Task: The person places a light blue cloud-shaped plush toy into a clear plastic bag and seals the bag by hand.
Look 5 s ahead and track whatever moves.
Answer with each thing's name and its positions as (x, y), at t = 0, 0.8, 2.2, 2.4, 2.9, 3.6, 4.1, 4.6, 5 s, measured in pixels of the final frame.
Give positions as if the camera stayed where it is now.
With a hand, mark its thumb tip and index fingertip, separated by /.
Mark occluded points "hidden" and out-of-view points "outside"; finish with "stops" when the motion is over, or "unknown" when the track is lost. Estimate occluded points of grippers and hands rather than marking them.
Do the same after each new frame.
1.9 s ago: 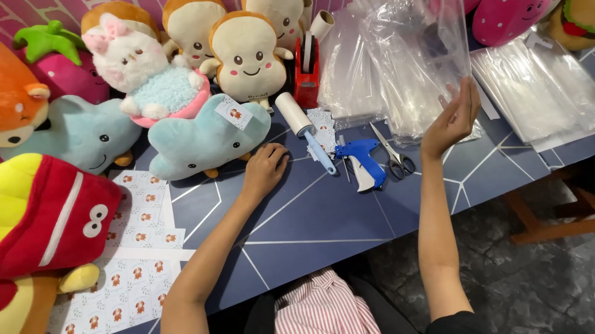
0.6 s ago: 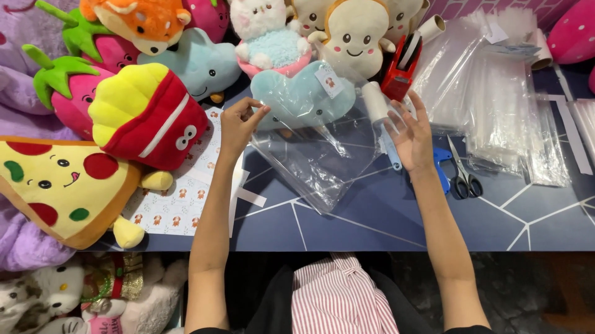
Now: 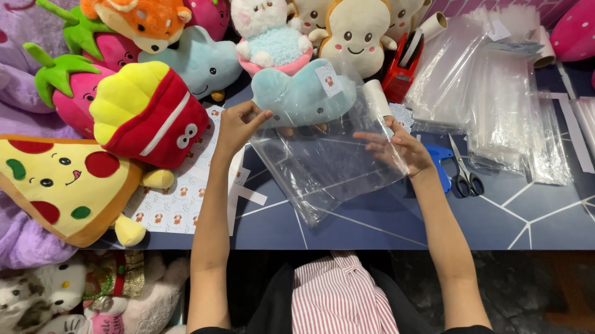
clear plastic bag: (327, 147) (315, 152) (295, 129) (295, 121) (296, 113) (286, 134) (282, 135) (277, 133) (272, 133)
left hand: (269, 113)/(264, 118) (255, 113)/(250, 109) (192, 86)/(192, 78) (190, 80)/(186, 65) (184, 64)/(163, 35) (323, 81)/(313, 69) (301, 74)/(302, 85) (281, 66)/(283, 80) (268, 62)/(270, 76)
right hand: (393, 138)/(388, 124) (374, 130)/(361, 133) (369, 92)/(372, 77) (385, 90)/(381, 77) (389, 88)/(392, 90) (352, 102)/(355, 105) (352, 97)/(352, 109) (351, 101)/(352, 72) (333, 101)/(345, 75)

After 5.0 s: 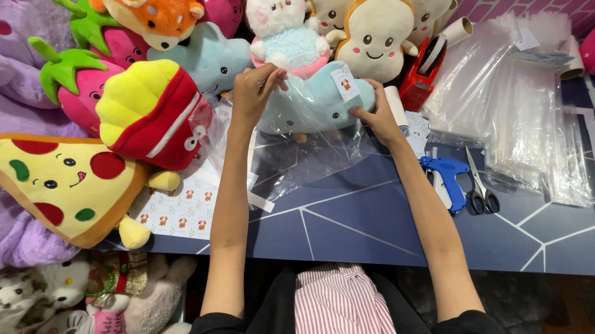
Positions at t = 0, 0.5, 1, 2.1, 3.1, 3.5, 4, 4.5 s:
light blue cloud plush toy: (314, 102) (414, 73) (420, 88) (383, 103) (346, 118) (336, 113) (329, 115) (340, 110)
clear plastic bag: (284, 141) (286, 140) (292, 141) (286, 146) (256, 140) (256, 119) (269, 118) (297, 117)
left hand: (284, 67)/(285, 81) (293, 72)/(283, 88) (308, 76)/(305, 87) (333, 91)/(328, 71) (346, 95)/(330, 64) (340, 92)/(341, 76) (362, 114)/(365, 79) (378, 126)/(385, 100)
right hand: (348, 108)/(362, 81) (461, 79)/(497, 61) (477, 93)/(504, 72) (439, 97)/(458, 76) (385, 119)/(400, 110) (378, 118)/(391, 110) (368, 122)/(384, 114) (385, 116)/(398, 111)

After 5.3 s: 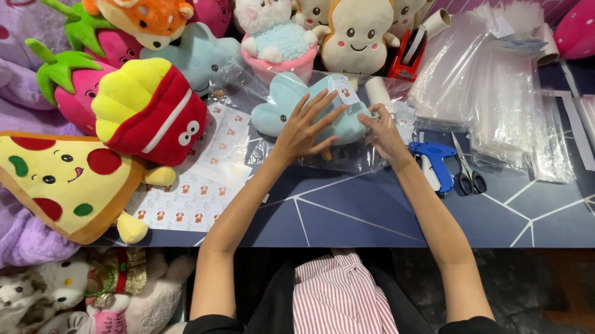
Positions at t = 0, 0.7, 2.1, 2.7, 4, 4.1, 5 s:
light blue cloud plush toy: (312, 112) (304, 111) (289, 114) (288, 109) (281, 117) (278, 115) (282, 111)
left hand: (342, 137)/(348, 107) (317, 142)/(315, 101) (227, 110)/(215, 85) (232, 109)/(229, 96) (252, 127)/(235, 114) (249, 128)/(228, 113) (323, 69)/(330, 67)
right hand: (357, 113)/(365, 110) (353, 115)/(357, 112) (344, 127)/(345, 116) (332, 130)/(336, 123) (343, 125)/(339, 123) (352, 122)/(344, 122) (351, 167)/(336, 168)

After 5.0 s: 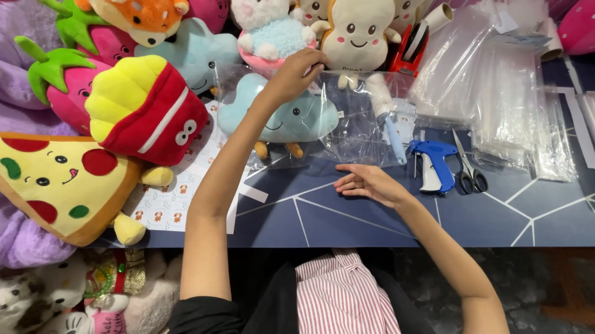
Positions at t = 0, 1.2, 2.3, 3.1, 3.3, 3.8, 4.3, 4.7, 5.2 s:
light blue cloud plush toy: (281, 112) (281, 112) (290, 116) (301, 92) (311, 83) (343, 70) (345, 64) (346, 68) (342, 68)
clear plastic bag: (305, 117) (311, 112) (333, 122) (327, 51) (325, 33) (330, 18) (329, 20) (332, 27) (329, 27)
left hand: (321, 66)/(329, 64) (357, 167)/(351, 157) (336, 128)/(338, 127) (256, 32)/(262, 34) (231, 21)/(235, 26) (252, 8)/(245, 1) (239, 1)/(218, 8) (256, 49)/outside (254, 34)/outside
right hand: (350, 167)/(336, 168) (361, 160)/(352, 162) (356, 140)/(356, 122) (381, 54)/(379, 61) (392, 40)/(390, 46) outside/(422, 2) outside outside outside

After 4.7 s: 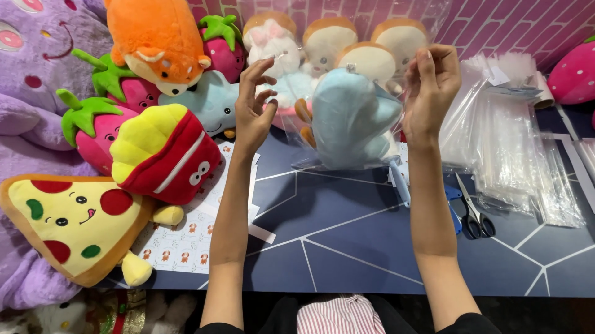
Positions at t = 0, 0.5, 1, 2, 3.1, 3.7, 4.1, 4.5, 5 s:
light blue cloud plush toy: (353, 119) (350, 119) (343, 122) (337, 124) (335, 120) stops
clear plastic bag: (342, 85) (339, 86) (340, 89) (335, 89) (333, 105) stops
left hand: (271, 102)/(272, 63) (270, 89)/(234, 56) (268, 99)/(276, 68) (264, 70)/(241, 47) (250, 66)/(257, 59) (260, 68)/(249, 30) (260, 60)/(251, 59) (257, 60)/(248, 62) (251, 59)/(247, 60)
right hand: (423, 50)/(424, 56) (424, 51)/(422, 56) (415, 61)/(416, 61) (415, 55)/(416, 58) (429, 59)/(417, 56) (407, 66)/(422, 37) (416, 56)/(412, 61) (415, 59)/(421, 61) (414, 60)/(415, 60)

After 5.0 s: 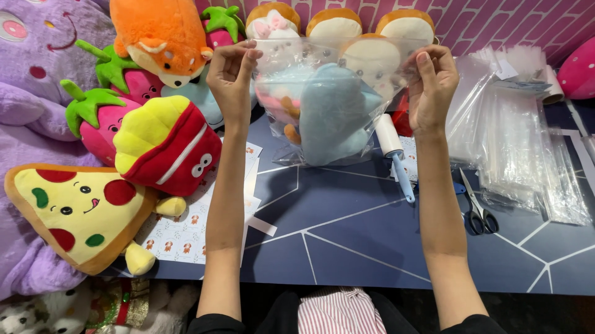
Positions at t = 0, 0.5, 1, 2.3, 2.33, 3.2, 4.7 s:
clear plastic bag: (333, 98) (334, 97) (334, 94) (324, 108) stops
left hand: (253, 52)/(249, 53) (258, 54)/(253, 40) (269, 65)/(254, 35) (250, 63)/(241, 67) (249, 63)/(241, 67) (246, 66)/(241, 68) (239, 61)/(250, 62)
right hand: (420, 53)/(420, 54) (423, 53)/(424, 49) (405, 69)/(425, 37) (406, 72)/(406, 75) (406, 72)/(406, 73) (403, 67)/(403, 72) (416, 80)/(404, 77)

